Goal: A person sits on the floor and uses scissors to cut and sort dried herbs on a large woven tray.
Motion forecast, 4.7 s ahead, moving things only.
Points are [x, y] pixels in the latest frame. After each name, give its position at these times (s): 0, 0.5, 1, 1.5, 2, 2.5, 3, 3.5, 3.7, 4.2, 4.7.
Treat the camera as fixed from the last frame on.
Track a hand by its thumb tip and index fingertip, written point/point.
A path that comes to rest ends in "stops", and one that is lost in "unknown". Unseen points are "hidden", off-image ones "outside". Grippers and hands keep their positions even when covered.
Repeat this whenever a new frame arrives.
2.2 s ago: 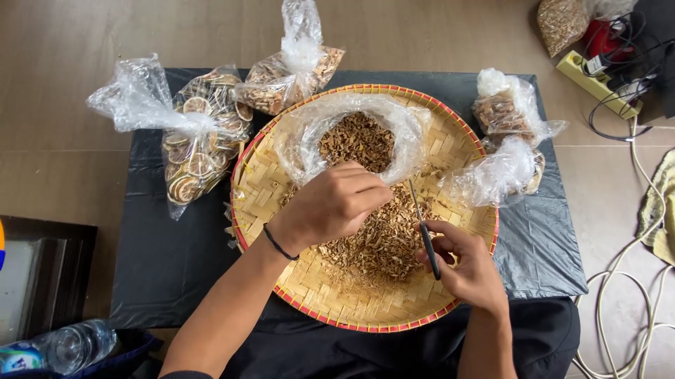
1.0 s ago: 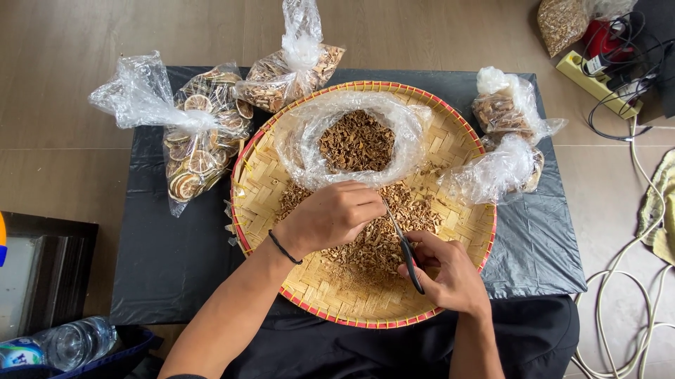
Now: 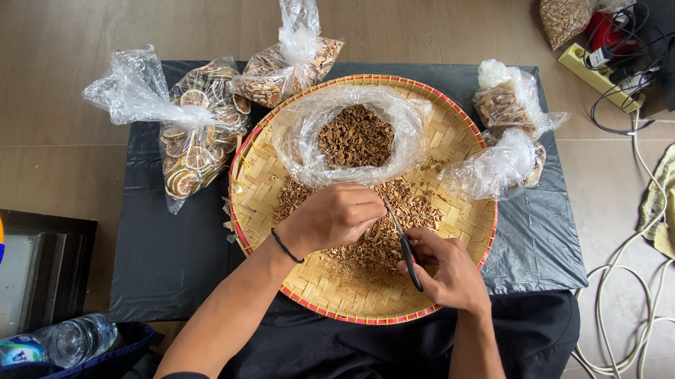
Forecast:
left hand: [371, 208]/[382, 219] [374, 212]/[385, 222] [373, 212]/[383, 220] [375, 215]/[386, 221] [380, 217]/[383, 224] [383, 224]/[384, 223] stops

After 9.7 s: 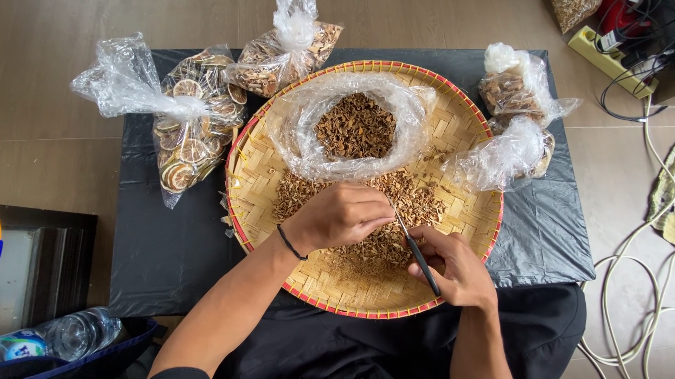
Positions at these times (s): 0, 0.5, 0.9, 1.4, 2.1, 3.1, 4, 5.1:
pinch of dried herb pieces: [395, 215] [395, 216] [395, 215] [395, 212] [396, 214] [395, 203] [394, 198] [395, 208]
left hand: [388, 217]/[391, 222] [389, 216]/[394, 221] [389, 215]/[394, 219] [387, 211]/[392, 218] [390, 214]/[392, 221] [385, 201]/[393, 207] [387, 198]/[392, 203] [390, 206]/[389, 216]

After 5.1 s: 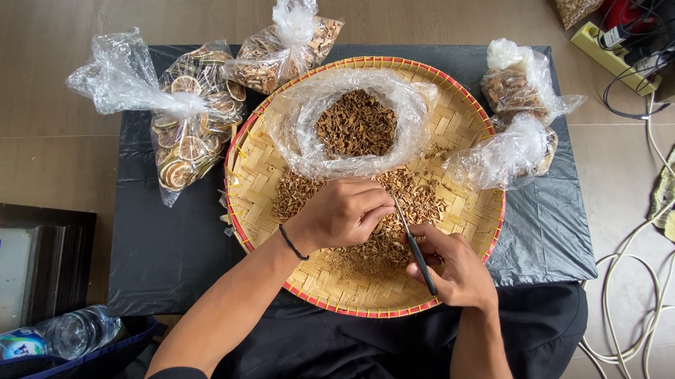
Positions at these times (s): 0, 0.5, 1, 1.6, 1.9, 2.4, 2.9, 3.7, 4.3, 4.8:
black-handled scissors: [409, 235] [410, 235] [410, 236] [410, 236] [410, 237] [409, 231] [411, 221] [420, 178] stops
left hand: [391, 204]/[389, 214] [389, 203]/[387, 216] [390, 207]/[388, 224] [387, 210]/[387, 224] [384, 208]/[388, 223] [384, 202]/[386, 215] [366, 171]/[374, 176] [348, 165]/[353, 147] [355, 156]/[362, 141] [347, 145]/[362, 131]
right hand: [408, 270]/[399, 245] [408, 269]/[400, 243] [410, 270]/[401, 245] [409, 268]/[402, 244] [411, 267]/[402, 245] [410, 261]/[404, 237] [407, 251]/[405, 226] [431, 210]/[427, 181] stops

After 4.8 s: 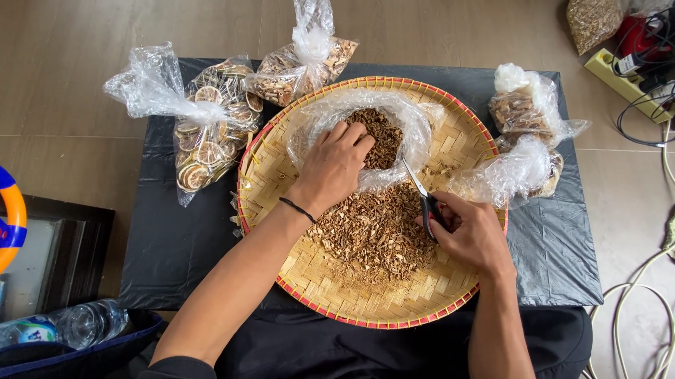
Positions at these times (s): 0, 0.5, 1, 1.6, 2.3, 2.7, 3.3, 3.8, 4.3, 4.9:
black-handled scissors: [424, 195] [421, 195] [422, 196] [423, 197] [404, 230] stops
pinch of dried herb pieces: hidden [371, 150] [370, 145] [378, 158] [377, 199] [381, 209] [381, 210] [381, 210] [382, 212] [383, 215]
left hand: [354, 157]/[369, 145] [365, 150]/[372, 150] [363, 146]/[369, 149] [372, 159]/[380, 159] [376, 202]/[372, 201] [379, 213]/[378, 212] [378, 211]/[382, 217] [373, 210]/[381, 218] [374, 214]/[382, 220] [377, 214]/[387, 220]
right hand: [432, 229]/[429, 200] [429, 228]/[425, 201] [429, 231]/[425, 203] [430, 229]/[427, 201] [400, 257]/[401, 246] [394, 258]/[398, 251] [398, 264]/[392, 249] [397, 266]/[392, 252] [398, 265]/[393, 255] [401, 262]/[396, 251]

